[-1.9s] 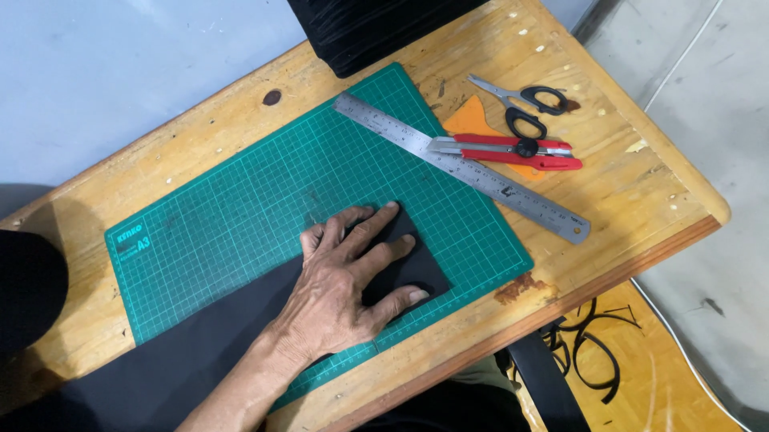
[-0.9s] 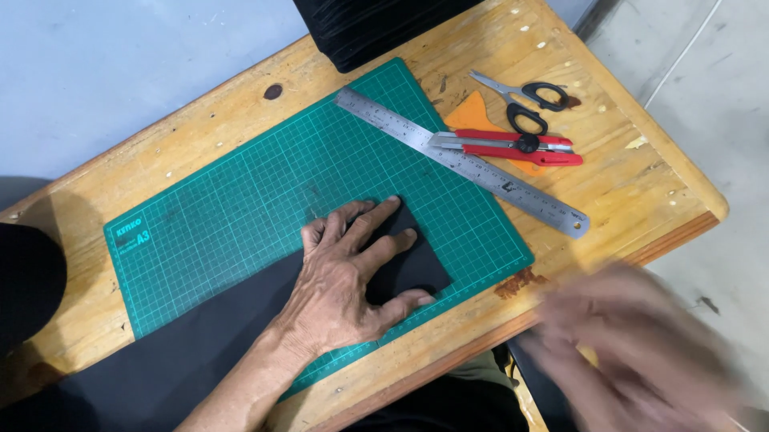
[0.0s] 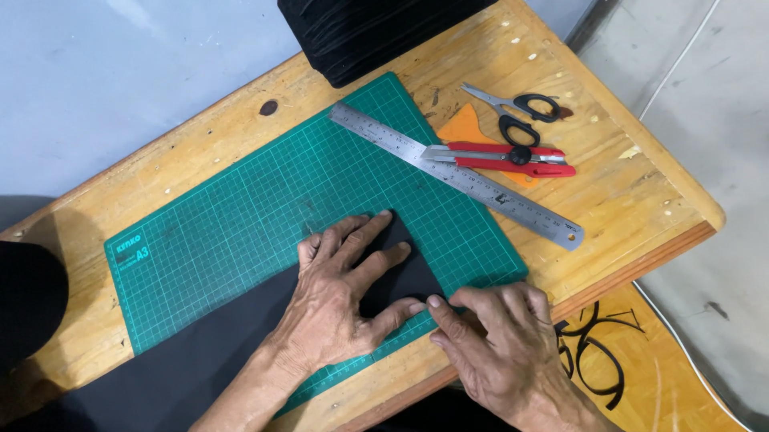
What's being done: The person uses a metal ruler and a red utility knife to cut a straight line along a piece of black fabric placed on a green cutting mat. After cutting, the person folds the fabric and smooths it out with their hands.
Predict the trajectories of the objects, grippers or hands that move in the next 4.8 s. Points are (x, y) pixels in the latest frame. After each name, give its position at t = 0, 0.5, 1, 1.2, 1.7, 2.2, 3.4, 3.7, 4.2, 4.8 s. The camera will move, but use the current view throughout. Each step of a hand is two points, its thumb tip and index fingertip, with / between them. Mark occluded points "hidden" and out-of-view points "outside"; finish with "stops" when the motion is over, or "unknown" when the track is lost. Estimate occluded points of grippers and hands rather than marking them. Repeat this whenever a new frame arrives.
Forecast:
right hand: (430, 332)/(428, 296) (427, 347)/(434, 299) (427, 348)/(431, 299) (426, 345)/(431, 299) (425, 345)/(429, 299) (423, 305)/(434, 300) (434, 290)/(408, 236) (432, 290)/(406, 236) (433, 296)/(400, 227) (439, 296)/(400, 232)

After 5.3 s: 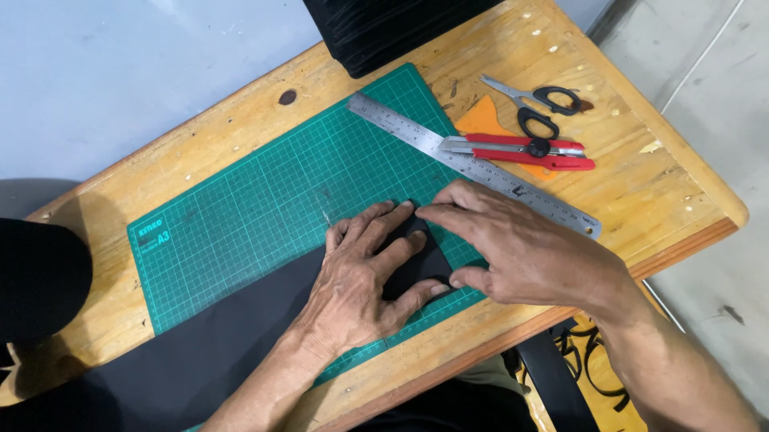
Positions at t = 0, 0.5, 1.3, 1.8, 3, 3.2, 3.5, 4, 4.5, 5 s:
long black fabric strip: (270, 317) (270, 317) (258, 318) (259, 318) (254, 343) (255, 345) (250, 348) (251, 341) (261, 333) (262, 330)
left hand: (441, 291)/(425, 237) (439, 292)/(424, 238) (427, 298)/(421, 242) (424, 299)/(416, 245) (220, 402)/(229, 339) (219, 403)/(227, 340) (218, 399)/(223, 341) (236, 393)/(236, 335) (244, 389)/(244, 332) (246, 389)/(245, 332)
right hand: (450, 288)/(417, 211) (441, 269)/(406, 212) (451, 287)/(422, 241) (450, 291)/(417, 238) (452, 278)/(427, 217) (455, 277)/(425, 217) (442, 287)/(417, 231) (432, 293)/(408, 233) (443, 287)/(410, 234) (445, 296)/(413, 233)

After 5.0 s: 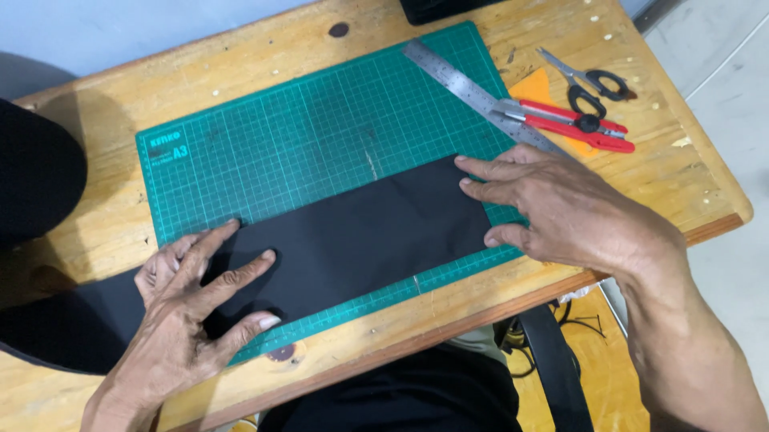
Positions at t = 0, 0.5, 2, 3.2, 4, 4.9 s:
long black fabric strip: (296, 262) (248, 258) (317, 228) (306, 237) (295, 249) (339, 262)
left hand: (267, 322)/(272, 262) (404, 274)/(403, 210) (478, 245)/(454, 207) (482, 246)/(466, 195) (476, 248)/(470, 189) (318, 297)/(325, 239)
right hand: (486, 251)/(461, 187) (485, 247)/(463, 185) (503, 269)/(501, 245) (487, 246)/(454, 182) (498, 241)/(469, 196) (490, 245)/(458, 181)

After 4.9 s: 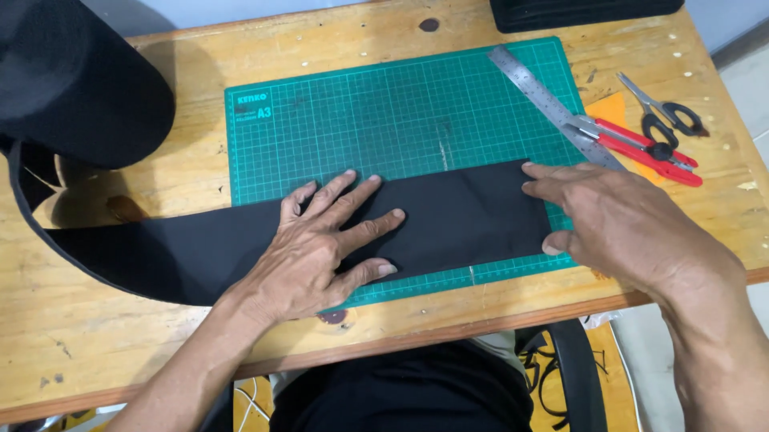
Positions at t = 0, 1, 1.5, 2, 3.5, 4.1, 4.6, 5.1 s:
long black fabric strip: (402, 240) (398, 233) (399, 237) (399, 235) (384, 205) (402, 198) (411, 198) (411, 199)
left hand: (386, 268)/(399, 215) (386, 269)/(404, 218) (387, 270)/(405, 218) (387, 269)/(406, 219) (521, 252)/(536, 190) (546, 246)/(561, 186) (552, 247)/(566, 186) (557, 245)/(569, 186)
right hand: (548, 250)/(527, 184) (553, 248)/(528, 188) (550, 245)/(528, 189) (550, 248)/(528, 190) (645, 216)/(652, 184) (637, 221)/(633, 204) (638, 228)/(623, 221) (607, 242)/(611, 232)

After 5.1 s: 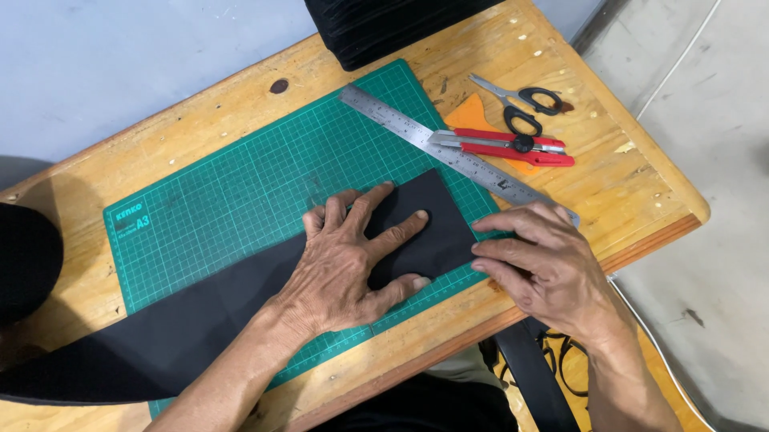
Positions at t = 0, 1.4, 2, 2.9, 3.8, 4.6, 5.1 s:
long black fabric strip: (252, 288) (283, 280) (289, 281) (295, 281) stops
left hand: (421, 283)/(425, 216) (450, 254)/(443, 191) (463, 259)/(447, 192) stops
right hand: (470, 265)/(474, 252) (473, 280)/(484, 250) (475, 291)/(481, 250) (477, 299)/(482, 249) (480, 310)/(480, 254) stops

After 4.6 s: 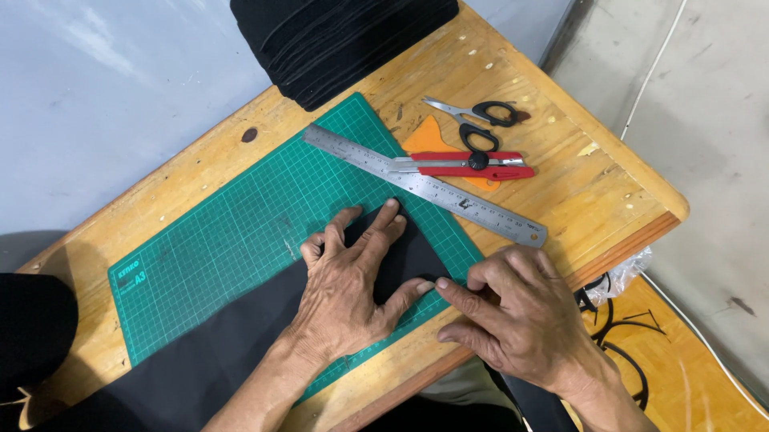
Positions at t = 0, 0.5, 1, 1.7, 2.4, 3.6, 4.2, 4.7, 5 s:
long black fabric strip: (254, 329) (255, 330) (252, 330) (252, 331) (257, 322) (268, 307) stops
left hand: (426, 289)/(402, 221) (425, 289)/(403, 222) (426, 290)/(402, 222) (427, 290)/(402, 220) (429, 285)/(406, 222) (438, 279)/(405, 218) stops
right hand: (440, 338)/(434, 282) (440, 342)/(433, 283) (439, 346)/(439, 282) (441, 345)/(439, 279) (468, 276)/(474, 253) (446, 294)/(450, 270) (448, 295)/(452, 272) (453, 289)/(465, 266) (451, 292)/(453, 271)

